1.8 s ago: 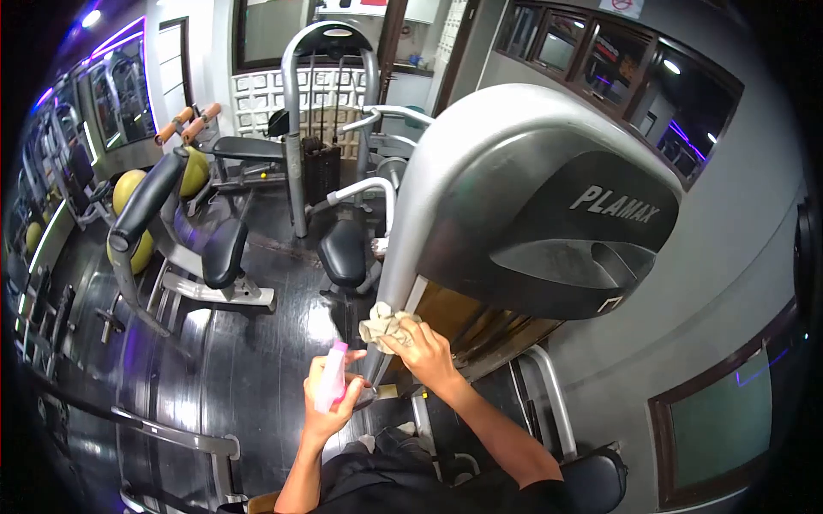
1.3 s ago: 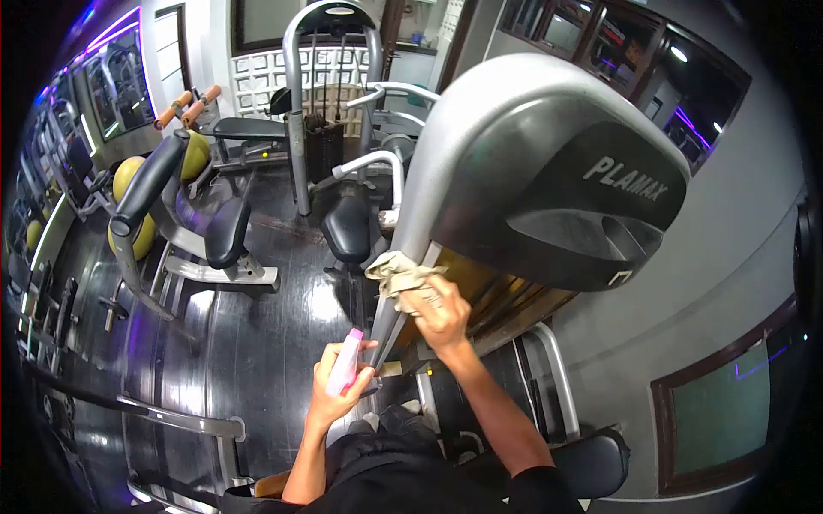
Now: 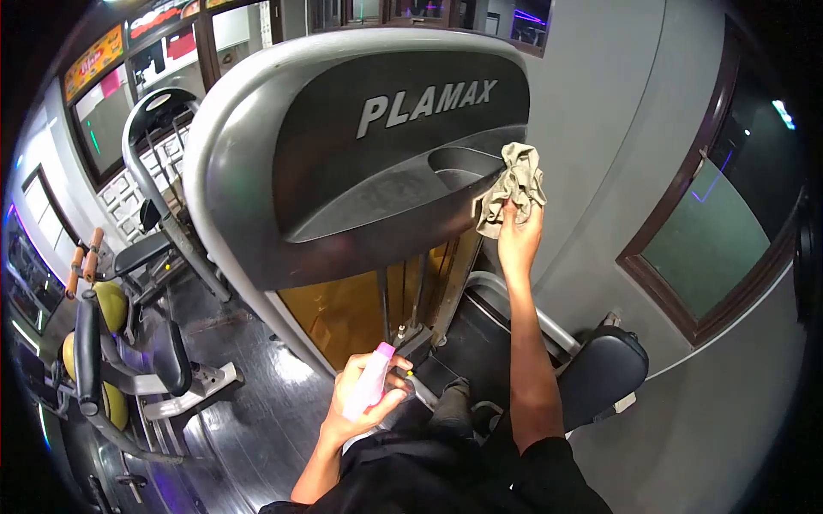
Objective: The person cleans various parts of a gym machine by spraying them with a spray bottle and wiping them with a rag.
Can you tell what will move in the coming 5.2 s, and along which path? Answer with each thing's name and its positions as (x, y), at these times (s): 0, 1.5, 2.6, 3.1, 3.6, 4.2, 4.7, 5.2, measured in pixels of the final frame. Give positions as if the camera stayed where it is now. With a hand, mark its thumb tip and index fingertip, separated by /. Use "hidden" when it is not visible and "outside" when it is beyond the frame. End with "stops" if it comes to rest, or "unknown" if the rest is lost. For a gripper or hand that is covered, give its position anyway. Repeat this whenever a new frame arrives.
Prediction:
clear spray bottle with pink nozzle: (370, 380) (517, 221) (504, 88) (485, 90) (462, 75) (499, 99) (523, 96) (537, 108)
beige rag: (511, 189) (502, 135) (514, 76) (531, 92) (460, 53) (501, 90) (516, 87) (514, 72)
left hand: (405, 392)/(387, 360) (539, 217)/(531, 213) (521, 82)/(491, 82) (511, 70)/(489, 74) (485, 58)/(458, 54) (519, 90)/(501, 84) (539, 90)/(513, 82) (552, 104)/(518, 85)
right hand: (509, 198)/(521, 190) (520, 137)/(515, 127) (528, 88)/(525, 69) (543, 103)/(543, 86) (470, 66)/(465, 55) (509, 97)/(505, 85) (524, 103)/(524, 85) (513, 83)/(520, 62)

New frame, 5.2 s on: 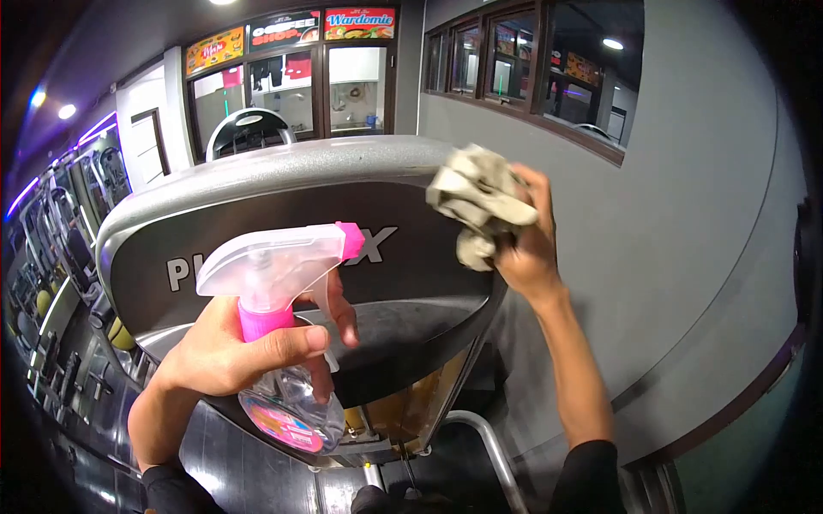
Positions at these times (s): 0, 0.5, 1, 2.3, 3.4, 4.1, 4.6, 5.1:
clear spray bottle with pink nozzle: (280, 339) (273, 346) (289, 363) (350, 296) (382, 343) (384, 355) (375, 358) (380, 373)
beige rag: (478, 203) (430, 287) (322, 340) (402, 147) (504, 194) (503, 174) (507, 172) (511, 305)
left hand: (327, 338)/(345, 264) (315, 346)/(325, 282) (331, 367)/(347, 317) (394, 285)/(398, 237) (428, 349)/(433, 301) (430, 365)/(432, 329) (428, 362)/(430, 330) (428, 385)/(433, 349)
right hand: (481, 222)/(487, 186) (484, 291)/(448, 280) (360, 323)/(330, 315) (440, 165)/(410, 125) (508, 213)/(513, 172) (511, 179)/(509, 157) (507, 182)/(517, 164) (498, 322)/(501, 307)

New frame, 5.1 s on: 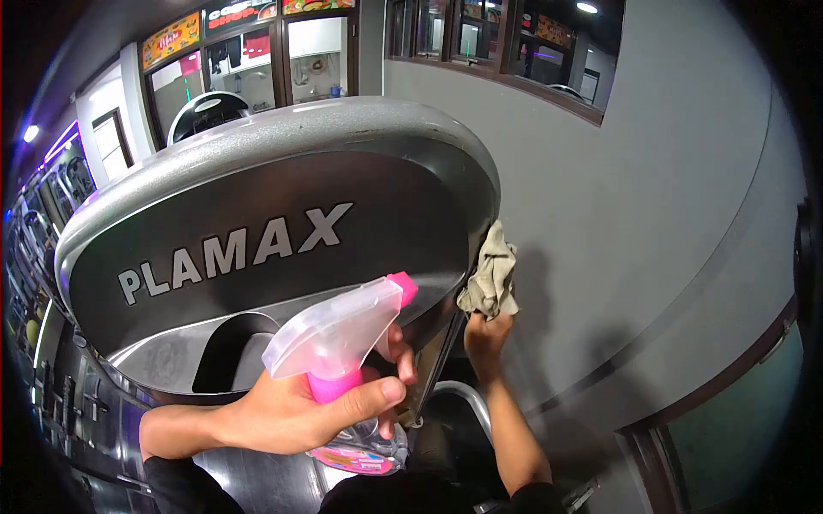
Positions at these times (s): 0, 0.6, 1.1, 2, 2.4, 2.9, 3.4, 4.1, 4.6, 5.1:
clear spray bottle with pink nozzle: (345, 379) (388, 376) (459, 384) (487, 340) (487, 347) (476, 360) (490, 357) (477, 348) (481, 356) (485, 367)
beige rag: (490, 275) (459, 138) (470, 286) (470, 212) (461, 182) (445, 169) (479, 273) (260, 104) (466, 263) (486, 200)
left hand: (401, 390)/(404, 344) (441, 403)/(424, 353) (490, 384)/(469, 354) (506, 327)/(482, 309) (508, 329)/(477, 316) (499, 342)/(470, 331) (509, 347)/(486, 331) (501, 334)/(474, 316) (499, 350)/(482, 332) (498, 365)/(488, 348)
right hand: (478, 294)/(480, 278) (483, 169)/(482, 125) (453, 303)/(467, 276) (478, 237)/(480, 213) (453, 206)/(462, 175) (458, 192)/(446, 178) (463, 290)/(475, 247) (311, 94)/(240, 94) (468, 281)/(461, 261) (482, 218)/(488, 183)

